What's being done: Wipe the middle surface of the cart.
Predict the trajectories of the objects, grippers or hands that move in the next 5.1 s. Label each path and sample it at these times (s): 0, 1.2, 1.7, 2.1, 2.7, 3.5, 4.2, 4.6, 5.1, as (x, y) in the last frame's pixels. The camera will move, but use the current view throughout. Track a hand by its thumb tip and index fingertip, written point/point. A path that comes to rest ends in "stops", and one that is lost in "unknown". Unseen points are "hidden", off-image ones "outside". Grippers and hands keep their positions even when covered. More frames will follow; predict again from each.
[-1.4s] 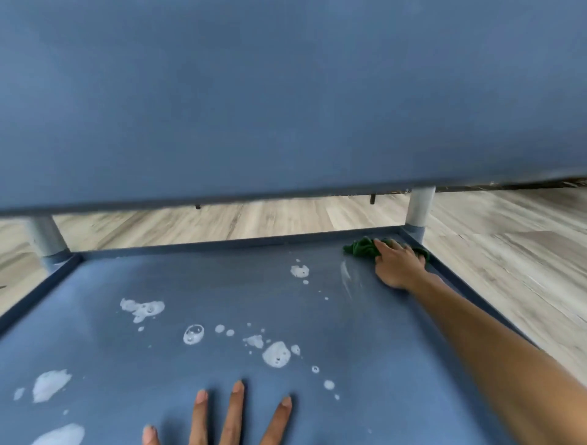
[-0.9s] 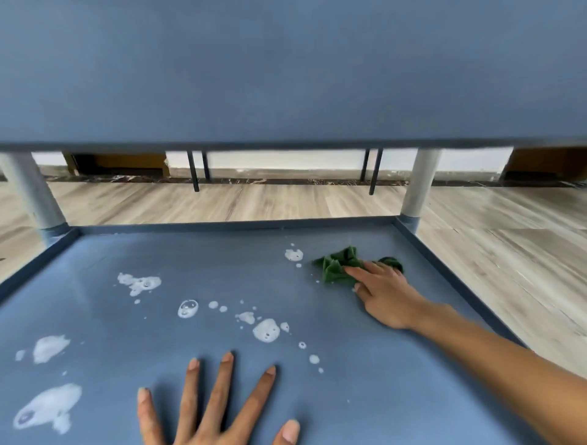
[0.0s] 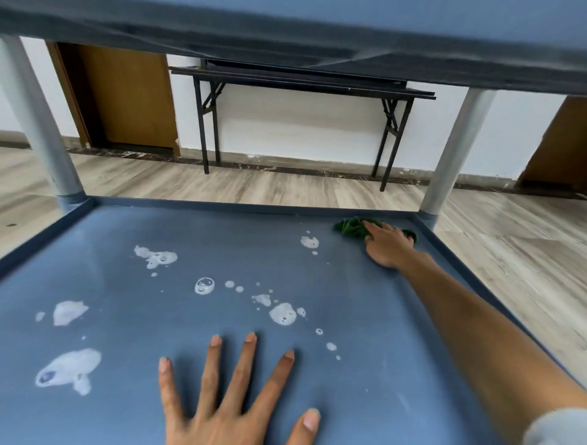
green cleaning cloth: (369, 230) (370, 301) (329, 218) (328, 249) (359, 283) (313, 216) (317, 335) (306, 269) (284, 215)
left hand: (312, 413)/(286, 371) (312, 416)/(282, 381) (283, 416)/(263, 373) (311, 415)/(283, 373) (310, 415)/(285, 369) (292, 398)/(270, 349) (299, 408)/(263, 356) (303, 410)/(239, 356) (229, 389)/(234, 368)
right hand: (369, 236)/(366, 220) (370, 318)/(356, 284) (328, 227)/(326, 211) (330, 263)/(322, 246) (366, 298)/(354, 268) (312, 231)/(306, 214) (331, 370)/(298, 323) (311, 284)/(300, 255) (277, 225)/(278, 209)

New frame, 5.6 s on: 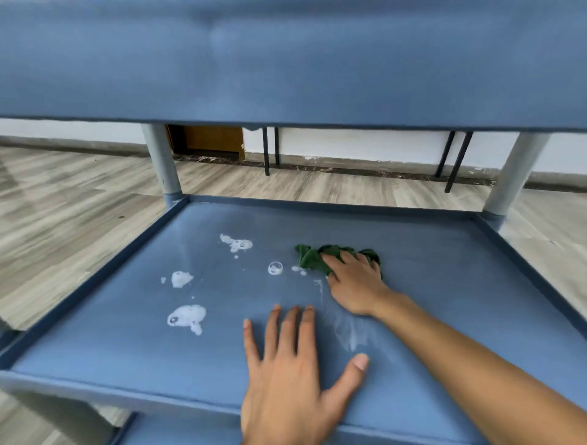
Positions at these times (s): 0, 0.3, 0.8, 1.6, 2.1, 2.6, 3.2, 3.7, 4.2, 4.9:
green cleaning cloth: (332, 257) (357, 338) (337, 306) (331, 288) (319, 328) (331, 227) (283, 258) (252, 353) (286, 240) (243, 332)
left hand: (360, 356)/(310, 318) (332, 359)/(282, 305) (319, 371)/(275, 296) (305, 354)/(275, 319) (298, 352)/(273, 306) (298, 342)/(268, 328) (234, 344)/(219, 309) (153, 334)/(141, 286) (148, 339)/(137, 283) (144, 336)/(140, 280)
right hand: (330, 274)/(322, 253) (341, 373)/(334, 313) (330, 329)/(326, 291) (332, 306)/(330, 280) (297, 358)/(302, 307) (326, 229)/(332, 214) (283, 253)/(277, 239) (250, 383)/(253, 345) (284, 243)/(291, 229) (246, 360)/(241, 325)

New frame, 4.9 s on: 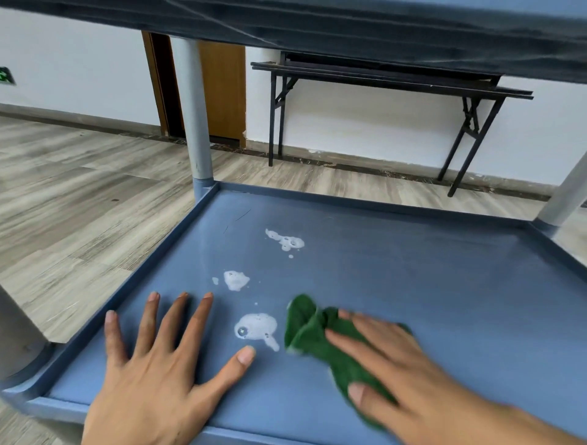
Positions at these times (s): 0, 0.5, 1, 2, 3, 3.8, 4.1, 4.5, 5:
green cleaning cloth: (335, 349) (340, 247) (311, 256) (302, 220) (303, 294) (326, 284) (362, 234) (297, 213) (249, 295)
left hand: (241, 356)/(211, 282) (246, 353)/(210, 319) (243, 347)/(210, 304) (228, 342)/(202, 288) (214, 344)/(182, 276) (212, 341)/(188, 279) (220, 335)/(198, 295) (224, 328)/(189, 298) (171, 344)/(148, 267)
right hand: (351, 385)/(327, 339) (349, 248)/(342, 227) (315, 271)/(306, 245) (303, 224)/(308, 207) (299, 237)/(297, 235) (344, 305)/(324, 277) (349, 226)/(350, 213) (276, 208)/(273, 197) (162, 357)/(131, 341)

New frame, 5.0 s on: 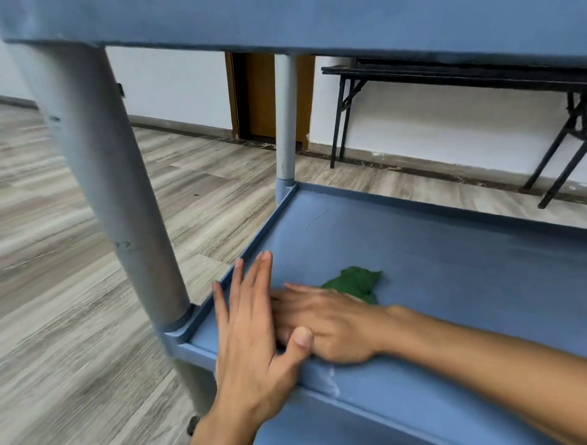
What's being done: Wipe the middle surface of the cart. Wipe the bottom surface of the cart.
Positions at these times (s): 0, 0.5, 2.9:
green cleaning cloth: (349, 287) (325, 330) outside
left hand: (306, 317)/(273, 253) (230, 291)/(259, 266) outside/(326, 438)
right hand: (276, 330)/(249, 313) (247, 331)/(293, 295) outside

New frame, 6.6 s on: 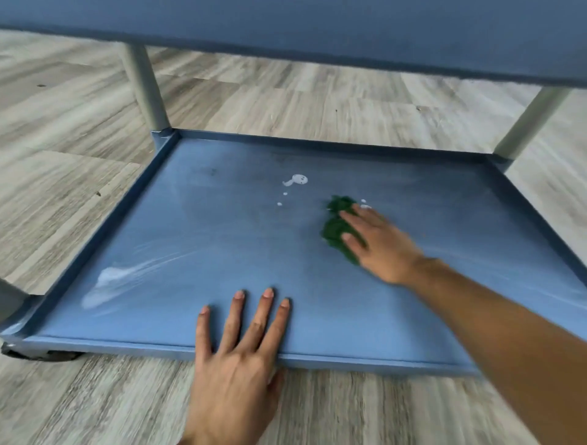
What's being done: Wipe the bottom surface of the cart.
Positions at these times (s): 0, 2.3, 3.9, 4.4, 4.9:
green cleaning cloth: (341, 228) (495, 213) (90, 313) hidden hidden
left hand: (281, 407)/(286, 318) (258, 331)/(278, 293) (265, 321)/(275, 289) unknown
right hand: (346, 235)/(345, 212) (502, 220)/(506, 203) (104, 322)/(44, 301) unknown

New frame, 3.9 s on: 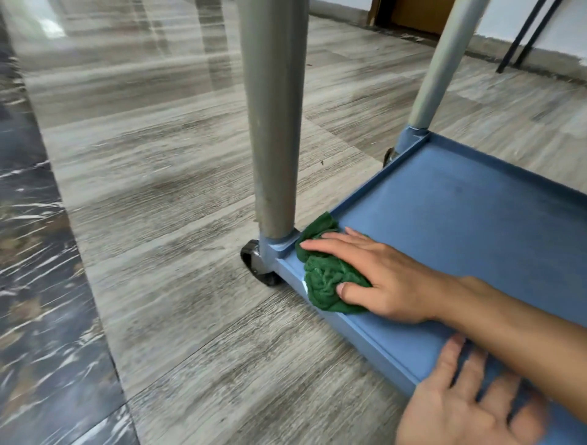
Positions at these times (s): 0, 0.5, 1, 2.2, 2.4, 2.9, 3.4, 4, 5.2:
green cleaning cloth: (330, 271) hidden hidden outside outside hidden hidden outside (563, 353)

